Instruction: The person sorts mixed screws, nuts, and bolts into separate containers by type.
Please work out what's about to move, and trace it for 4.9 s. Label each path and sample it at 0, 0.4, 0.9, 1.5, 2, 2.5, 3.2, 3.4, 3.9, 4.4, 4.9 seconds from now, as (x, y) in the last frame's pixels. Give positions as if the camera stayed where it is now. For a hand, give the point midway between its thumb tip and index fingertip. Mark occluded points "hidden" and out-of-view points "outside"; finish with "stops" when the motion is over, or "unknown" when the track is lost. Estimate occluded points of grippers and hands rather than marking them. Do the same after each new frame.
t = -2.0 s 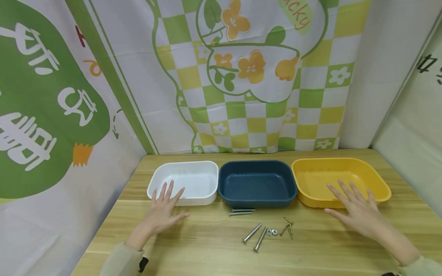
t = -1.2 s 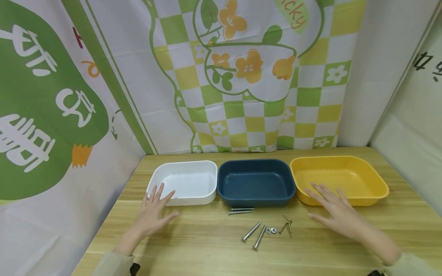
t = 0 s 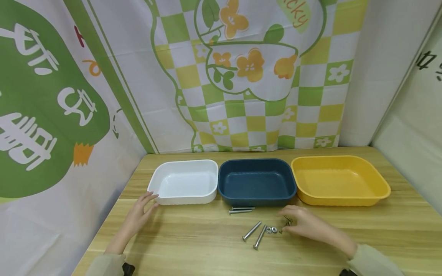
silver hex nut: (274, 230) (274, 230) (274, 230) (274, 229) (272, 221) (265, 214) (246, 203) (238, 201) (221, 196) (212, 190) (209, 187)
right hand: (281, 222) (278, 227) (276, 229) (276, 229) (274, 221) (268, 214) (247, 204) (240, 201) (223, 196) (215, 190) (211, 186)

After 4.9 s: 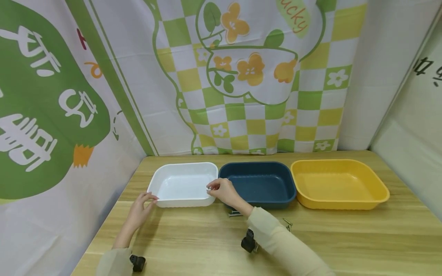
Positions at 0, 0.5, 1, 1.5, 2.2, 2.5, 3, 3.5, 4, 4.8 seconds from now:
silver hex nut: (209, 189) (176, 183) stops
right hand: (211, 189) (213, 191) (229, 202) (248, 213) (268, 226) (270, 229) (270, 232) (269, 233) (270, 231) (266, 225)

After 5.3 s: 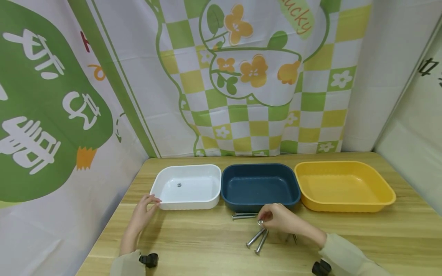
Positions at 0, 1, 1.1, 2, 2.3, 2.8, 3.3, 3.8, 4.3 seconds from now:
silver hex nut: (260, 222) (237, 206) (235, 204) (220, 197) (217, 196) (211, 183) stops
left hand: (165, 202) (164, 202) (164, 202) (165, 202) (164, 202) (164, 202) (167, 200) (184, 196) (212, 193)
right hand: (262, 222) (238, 206) (236, 204) (220, 197) (216, 195) (213, 188) (224, 193) (242, 201) (256, 215)

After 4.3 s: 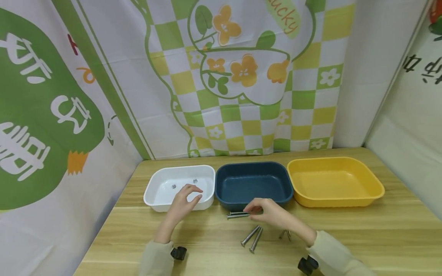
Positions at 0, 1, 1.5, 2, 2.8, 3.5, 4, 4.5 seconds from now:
thick silver bolt: (256, 240) (256, 240) (257, 240) (260, 241) (260, 241) (257, 235) (255, 221) (258, 206)
left hand: (205, 193) (230, 199) stops
right hand: (249, 214) (263, 232) (263, 233) (264, 233) (265, 235) (265, 231) (264, 219) (266, 206)

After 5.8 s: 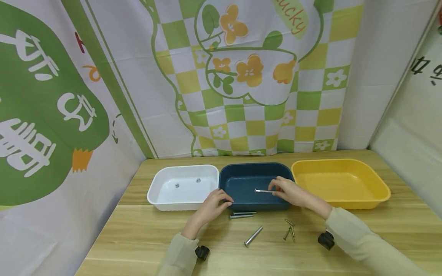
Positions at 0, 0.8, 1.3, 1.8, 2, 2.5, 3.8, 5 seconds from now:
thick silver bolt: (265, 192) (268, 192) (276, 186) stops
right hand: (273, 191) (271, 192) (269, 196) (267, 202) (266, 205) (264, 213) (262, 227) (261, 230)

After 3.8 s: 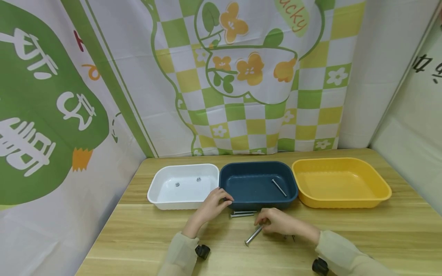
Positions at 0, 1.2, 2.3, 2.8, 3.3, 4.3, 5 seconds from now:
thick silver bolt: (254, 235) (255, 235) (254, 228) (257, 221) (261, 210) (265, 193) (264, 193)
right hand: (262, 226) (262, 229) (263, 225) (267, 219) (270, 209) (274, 194) (273, 190)

